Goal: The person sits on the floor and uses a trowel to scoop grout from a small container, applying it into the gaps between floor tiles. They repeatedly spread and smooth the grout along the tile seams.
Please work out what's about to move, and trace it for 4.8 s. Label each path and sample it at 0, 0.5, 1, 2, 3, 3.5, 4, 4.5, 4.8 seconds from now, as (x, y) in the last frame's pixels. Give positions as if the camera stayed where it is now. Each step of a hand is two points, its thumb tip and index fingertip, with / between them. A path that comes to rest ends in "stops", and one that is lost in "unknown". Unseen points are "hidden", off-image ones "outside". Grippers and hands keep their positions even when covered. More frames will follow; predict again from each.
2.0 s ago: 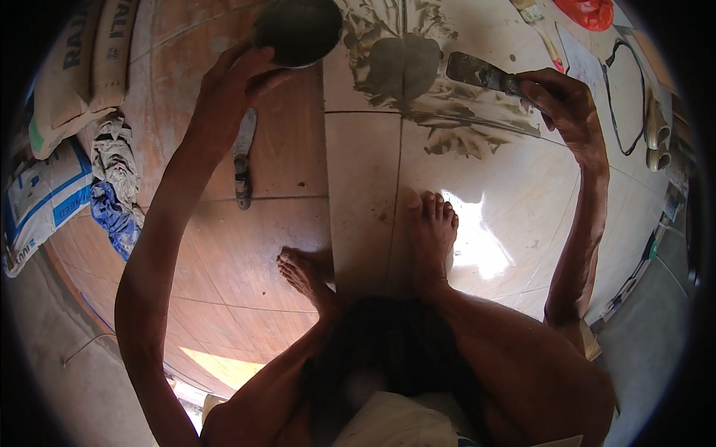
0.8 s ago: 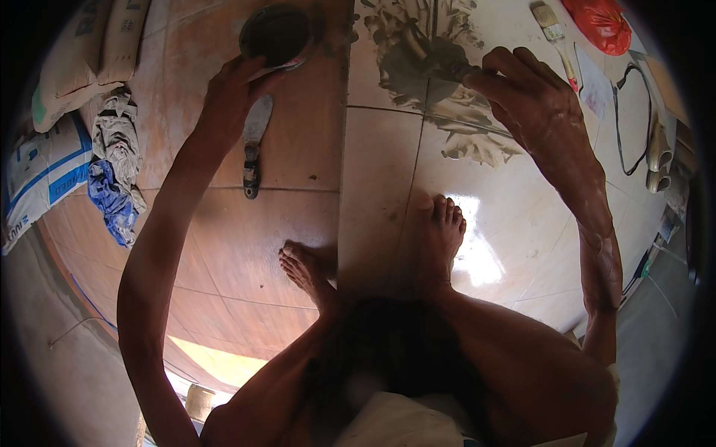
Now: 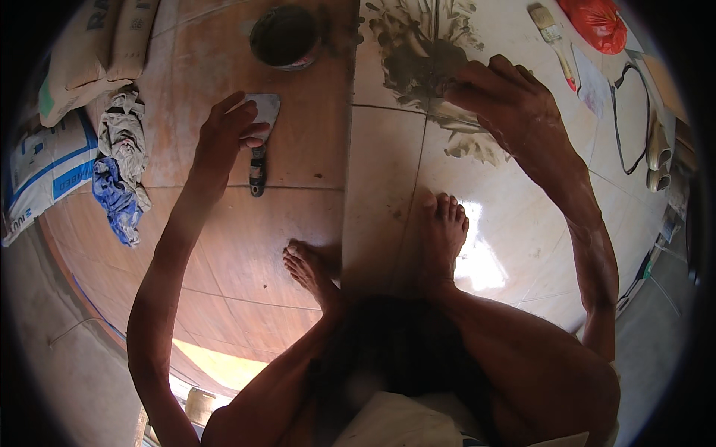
narrow grout-covered trowel: (443, 85) (456, 85) (469, 77) (488, 94) (506, 65) (494, 83) (507, 95) (455, 71) (474, 85)
left hand: (249, 107)/(244, 95) (249, 112)/(247, 100) (252, 120)/(250, 105) (249, 134)/(250, 117) (252, 134)/(251, 118) (252, 138)/(254, 123) (253, 140)/(253, 125) (255, 139)/(255, 122) (254, 148)/(254, 132)
right hand: (484, 113)/(468, 98) (488, 107)/(468, 90) (501, 98)/(482, 82) (525, 121)/(508, 103) (544, 90)/(527, 73) (536, 101)/(518, 84) (535, 120)/(523, 103) (500, 99)/(483, 82) (503, 110)/(487, 94)

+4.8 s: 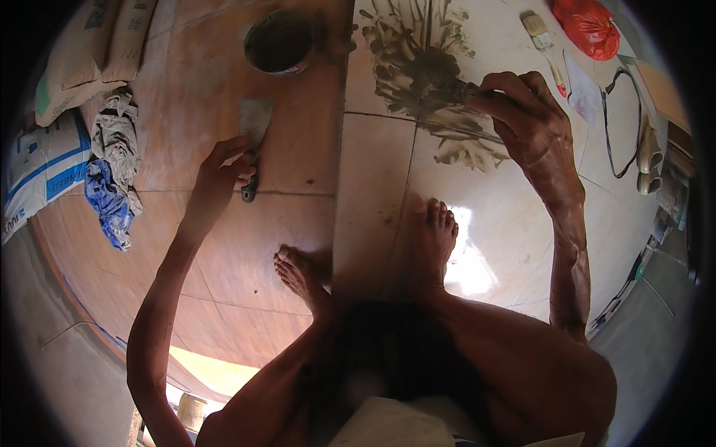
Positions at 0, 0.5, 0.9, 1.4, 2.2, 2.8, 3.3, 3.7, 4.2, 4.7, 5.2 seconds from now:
narrow grout-covered trowel: (461, 92) (451, 65) (454, 64) (453, 68) (506, 99) (468, 106) (490, 114) (466, 109) (443, 88) (468, 95) (505, 78)
left hand: (244, 155)/(244, 138) (244, 149)/(244, 130) (246, 151)/(246, 134) (250, 151)/(248, 134) (248, 153)/(248, 134) (237, 123)/(240, 109) (238, 69)/(241, 64) (254, 65)/(250, 63) (256, 61)/(248, 58) (256, 58)/(247, 56) (262, 59)/(252, 57)
right hand: (489, 115)/(473, 100) (484, 93)/(467, 78) (489, 96)/(473, 79) (476, 97)/(464, 78) (527, 125)/(523, 104) (504, 133)/(493, 115) (511, 137)/(502, 119) (489, 133)/(481, 112) (471, 112)/(458, 95) (489, 116)/(476, 97) (526, 98)/(517, 82)

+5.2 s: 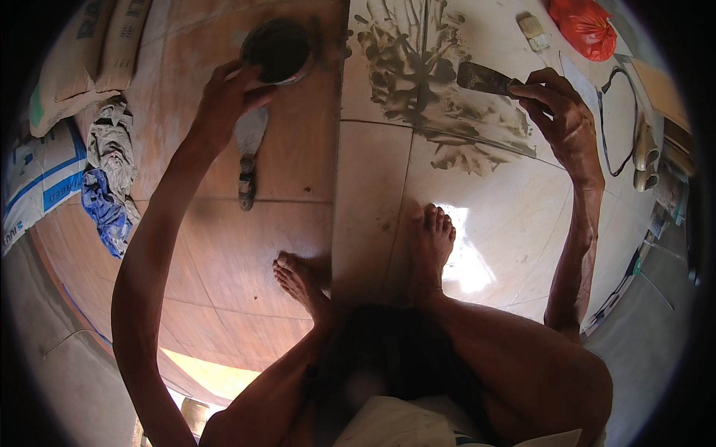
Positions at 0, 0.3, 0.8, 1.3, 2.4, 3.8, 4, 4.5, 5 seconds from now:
small round grout container: (276, 53) (272, 55) (272, 58) (277, 76) (278, 79) (300, 76) (305, 75) (325, 72) (390, 60)
narrow grout-covered trowel: (499, 83) (480, 80) (460, 104) (480, 126) (436, 81) (458, 113) (503, 93) (466, 67) (497, 90)
left hand: (255, 68)/(245, 65) (249, 71)/(240, 66) (249, 67)/(248, 68) (243, 89)/(253, 92) (243, 98)/(249, 89) (260, 92)/(257, 80) (262, 93)/(258, 81) (282, 88)/(268, 75) (366, 69)/(313, 39)
right hand: (520, 102)/(511, 86) (505, 96)/(494, 82) (492, 122)/(484, 107) (500, 145)/(494, 129) (473, 105)/(462, 90) (488, 131)/(481, 116) (521, 113)/(512, 100) (495, 83)/(486, 72) (525, 115)/(517, 99)

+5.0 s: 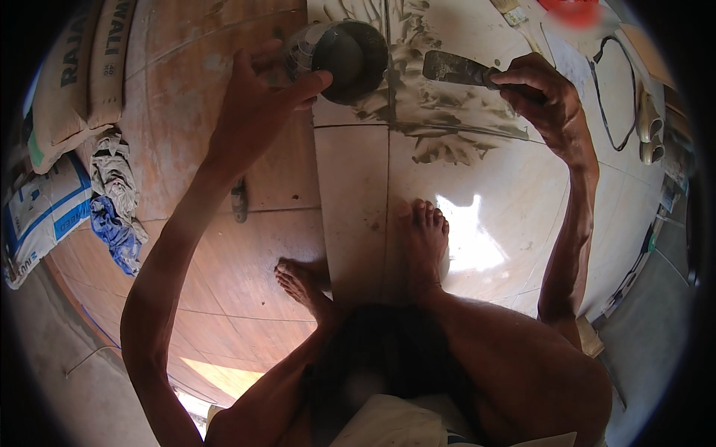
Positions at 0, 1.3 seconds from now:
small round grout container: (339, 61) (364, 48)
left hand: (325, 74)/(278, 51) (366, 78)/(311, 15)

